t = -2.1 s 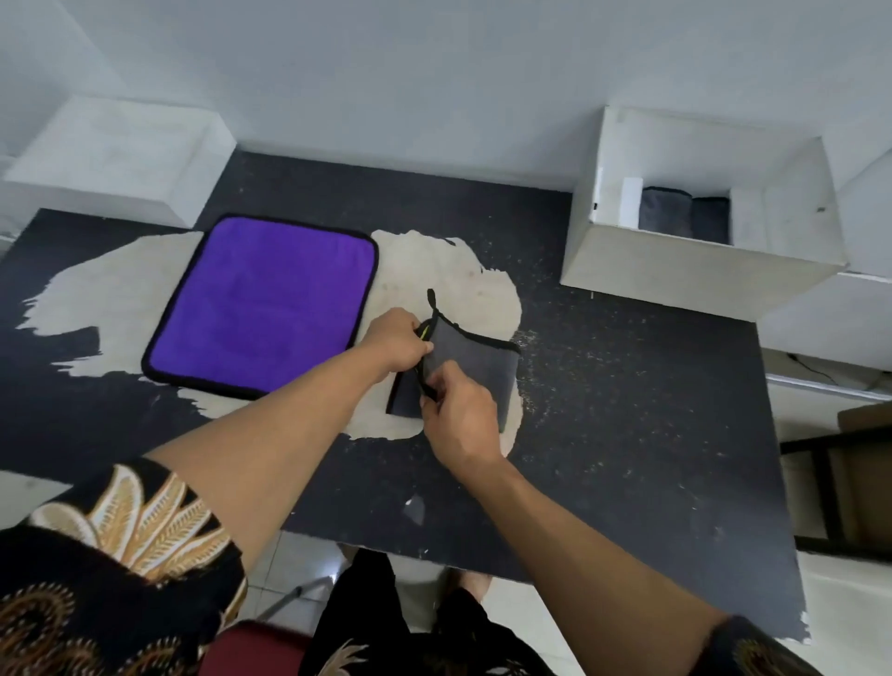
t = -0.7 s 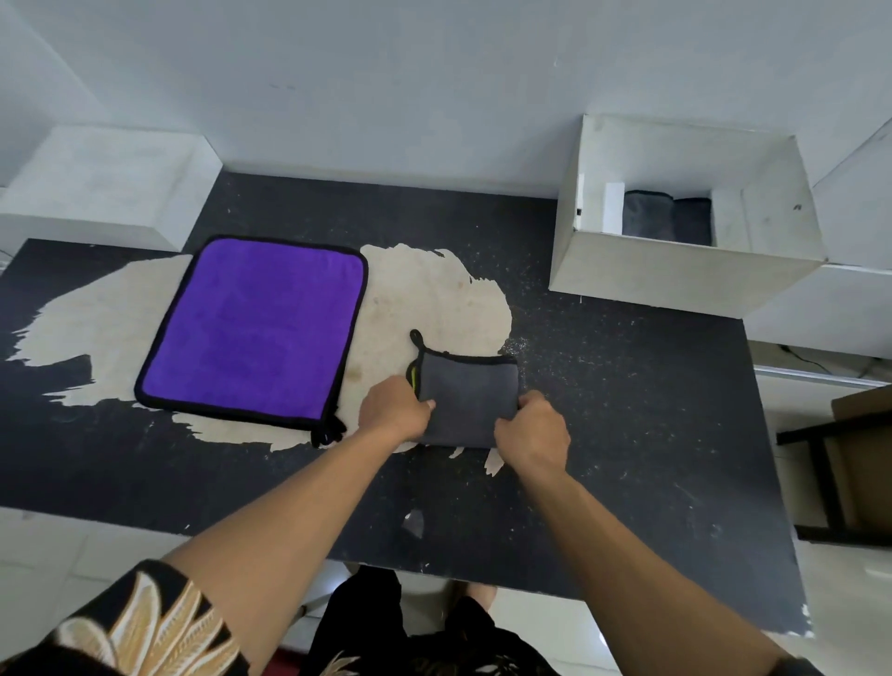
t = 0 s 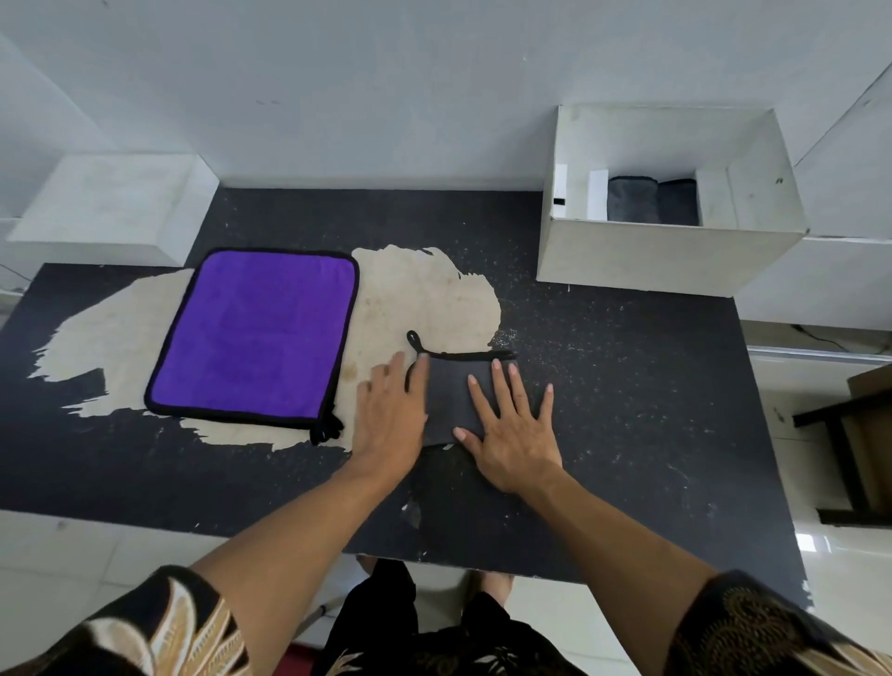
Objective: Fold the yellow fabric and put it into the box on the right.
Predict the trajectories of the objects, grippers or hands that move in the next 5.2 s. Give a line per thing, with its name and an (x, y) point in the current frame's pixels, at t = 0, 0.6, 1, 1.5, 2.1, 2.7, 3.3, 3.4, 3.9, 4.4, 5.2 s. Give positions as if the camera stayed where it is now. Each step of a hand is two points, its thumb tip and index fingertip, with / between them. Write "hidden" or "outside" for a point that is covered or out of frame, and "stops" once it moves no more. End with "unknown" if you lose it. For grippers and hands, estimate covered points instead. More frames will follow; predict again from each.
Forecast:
yellow cloth with grey back: (460, 399) (473, 397) (474, 411) (455, 401) (435, 400) (434, 399) (436, 397) (435, 396) (452, 327) (505, 268) (659, 191)
left hand: (420, 416)/(418, 357) (444, 401)/(446, 386) (537, 380)/(486, 340) (458, 362)/(457, 365) (401, 382)/(410, 374) (405, 376)/(405, 357) (438, 405)/(414, 406) (437, 406)/(415, 407) (445, 312)/(444, 312) (493, 273)/(479, 258) (626, 202)/(620, 194)
right hand: (459, 423)/(476, 372) (508, 411)/(537, 395) (508, 415)/(515, 406) (484, 421)/(488, 412) (428, 447)/(425, 435) (424, 470)/(416, 446) (438, 467)/(412, 433) (435, 464)/(411, 433) (474, 331)/(476, 353) (504, 259)/(520, 249) (676, 168)/(692, 140)

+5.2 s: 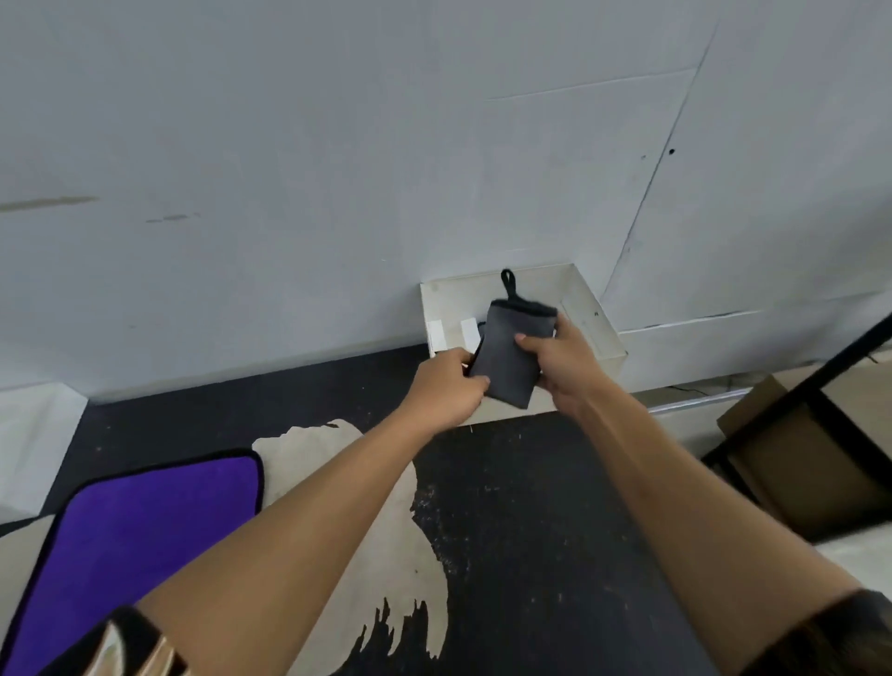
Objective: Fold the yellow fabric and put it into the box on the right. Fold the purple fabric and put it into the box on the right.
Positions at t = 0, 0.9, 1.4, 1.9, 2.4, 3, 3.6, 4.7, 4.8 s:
yellow cloth with grey back: (511, 353) (472, 342) stops
purple cloth with grey back: (132, 546) (132, 546) (132, 546) (132, 546) (132, 546) (132, 546) (140, 578) (135, 547) (139, 543)
left hand: (488, 374)/(482, 363) (453, 355)/(442, 348) (446, 350)/(436, 341) (346, 413)/(326, 381) (121, 575)/(104, 542) (43, 675)/(12, 646) (19, 675)/outside (27, 606)/(11, 620) (7, 625)/(13, 621)
right hand: (517, 336)/(521, 315) (492, 332)/(488, 323) (494, 323)/(499, 304) (367, 421)/(381, 379) (185, 569)/(211, 518) (176, 636)/(222, 576) (227, 593)/(246, 566) (230, 548)/(229, 566) (231, 555)/(231, 565)

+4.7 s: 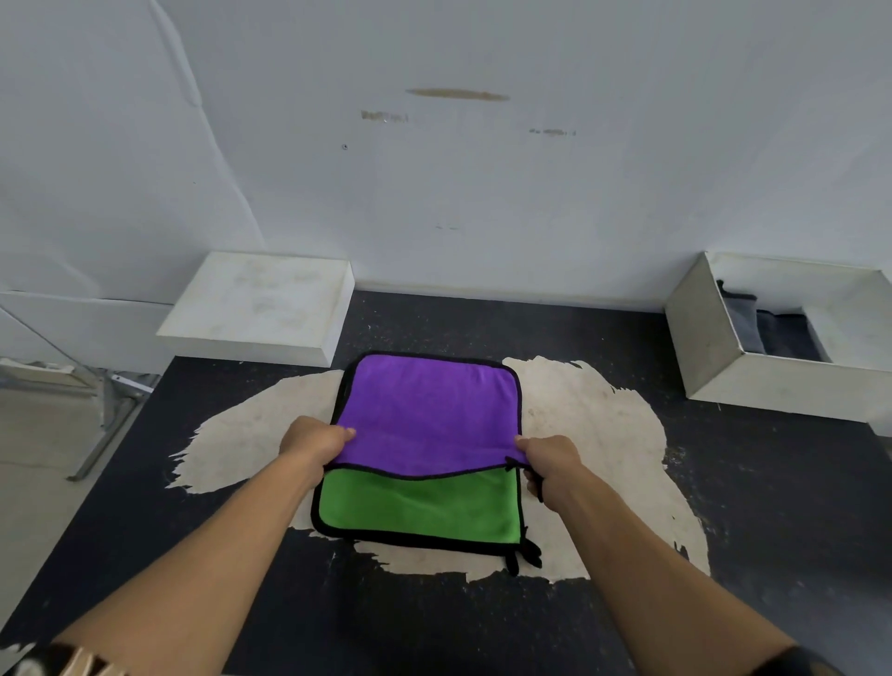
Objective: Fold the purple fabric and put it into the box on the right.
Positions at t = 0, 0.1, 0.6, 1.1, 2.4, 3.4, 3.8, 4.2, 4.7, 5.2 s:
purple cloth with grey back: (429, 415) (429, 413) (429, 413) (428, 413) (614, 343) (630, 475) (637, 486) stops
left hand: (355, 433)/(342, 440) (340, 443)/(333, 442) (360, 408)/(347, 429) (348, 413)/(361, 407) (534, 309)/(536, 282) (555, 545)/(556, 519) (619, 516)/(601, 450) (615, 486)/(588, 421) (642, 518)/(615, 449) (566, 609)/(585, 563)
right hand: (516, 442)/(522, 456) (516, 448)/(518, 456) (500, 424)/(512, 443) (526, 453)/(513, 449) (724, 329)/(722, 305) (753, 534)/(757, 519) (677, 492)/(689, 443) (664, 477)/(690, 421) (684, 500)/(692, 444) (734, 602)/(708, 558)

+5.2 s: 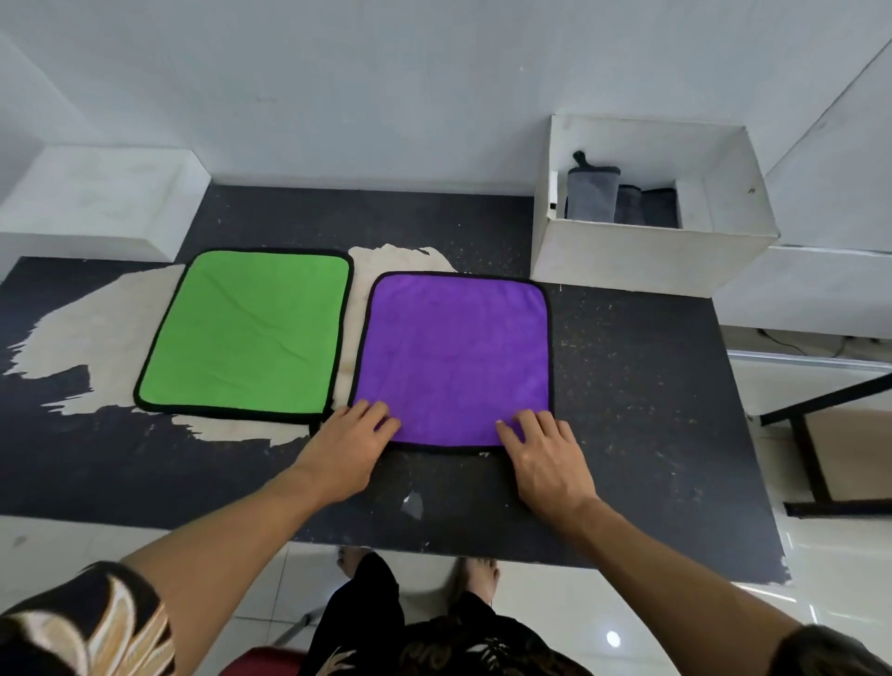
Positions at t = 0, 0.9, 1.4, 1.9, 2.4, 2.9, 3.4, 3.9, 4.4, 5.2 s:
purple cloth with grey back: (454, 360) (457, 375) (462, 359) (458, 347) (460, 338) (459, 332) (456, 334) (456, 334) (455, 336) (496, 376)
left hand: (357, 466)/(385, 428) (370, 446)/(380, 440) (384, 366)/(392, 367) (384, 327)/(378, 333) (378, 318)/(374, 321) (382, 353)/(354, 336) (439, 323)/(425, 279) (416, 344)/(386, 309) (378, 357)/(368, 367) (581, 336)/(551, 357)
right hand: (513, 457)/(503, 422) (535, 448)/(534, 443) (545, 379)/(547, 375) (532, 317)/(541, 314) (535, 310)/(545, 307) (537, 327)/(559, 293) (487, 324)/(500, 289) (500, 340)/(524, 306) (536, 347)/(551, 354) (580, 378)/(587, 369)

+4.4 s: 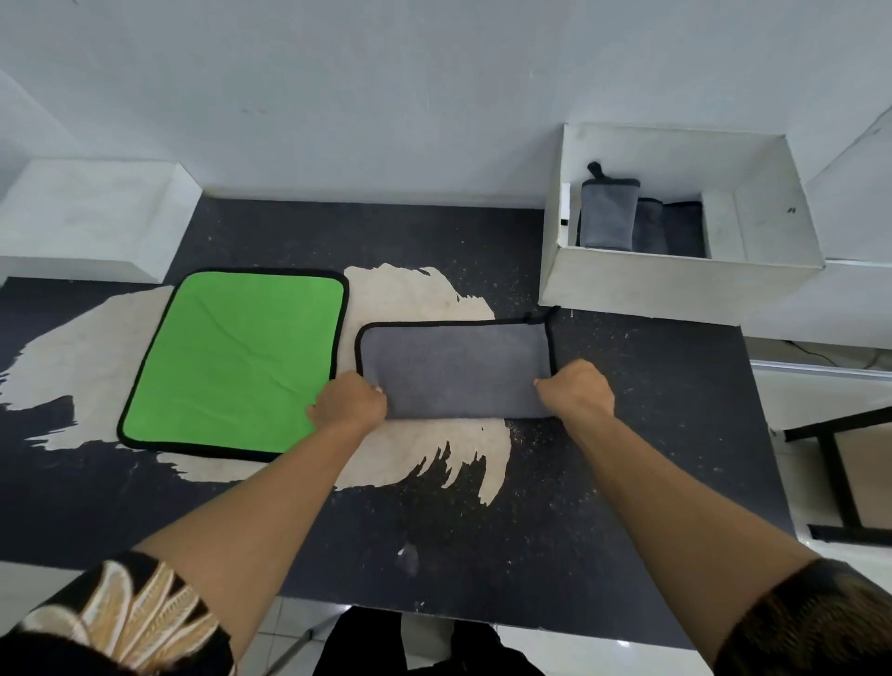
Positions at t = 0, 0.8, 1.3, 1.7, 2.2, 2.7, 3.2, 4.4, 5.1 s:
purple cloth with grey back: (456, 369) (499, 419) (499, 430) (452, 402) (439, 411) (437, 412) (433, 410) (437, 415) (443, 431)
left hand: (373, 390)/(362, 401) (593, 378)/(559, 399) (539, 387)/(534, 382) (422, 377)/(411, 388) (399, 386)/(398, 386) (401, 430)/(380, 396) (379, 413)/(371, 379) (452, 368)/(440, 370) (491, 379)/(482, 338)
right hand: (543, 382)/(560, 388) (591, 422)/(599, 410) (550, 432)/(553, 413) (432, 440)/(437, 433) (409, 451)/(404, 439) (391, 462)/(389, 433) (429, 435)/(439, 417) (480, 441)/(495, 435) (482, 433)/(490, 424)

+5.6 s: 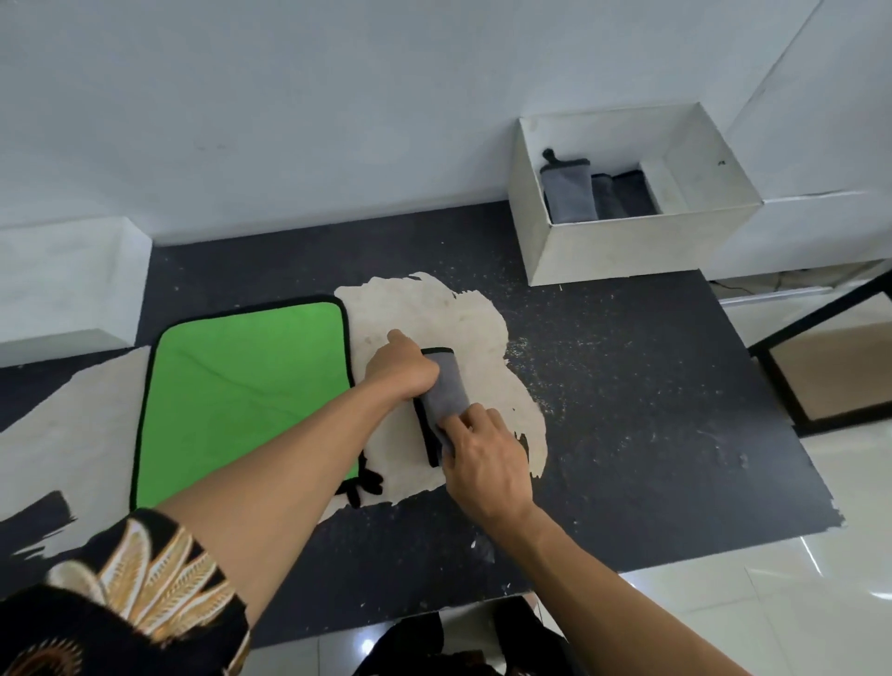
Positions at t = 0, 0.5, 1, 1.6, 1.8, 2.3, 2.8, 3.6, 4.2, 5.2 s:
purple cloth with grey back: (443, 400) (441, 404) (440, 405) (430, 405) (430, 405) (427, 408) (516, 291) (681, 148) (668, 192) (674, 182)
left hand: (416, 373)/(401, 349) (407, 386)/(399, 365) (440, 432)/(427, 376) (423, 423)/(421, 367) (421, 431)/(419, 366) (418, 404)/(395, 406) (509, 278)/(489, 291) (671, 151)/(654, 163) (668, 187)/(652, 194) (620, 194)/(601, 158)
right hand: (451, 454)/(452, 441) (433, 469)/(439, 437) (444, 456)/(445, 461) (418, 418)/(429, 372) (413, 425)/(437, 377) (430, 411)/(450, 413) (516, 285)/(518, 294) (693, 139)/(694, 118) (719, 120)/(715, 110) (621, 212)/(630, 188)

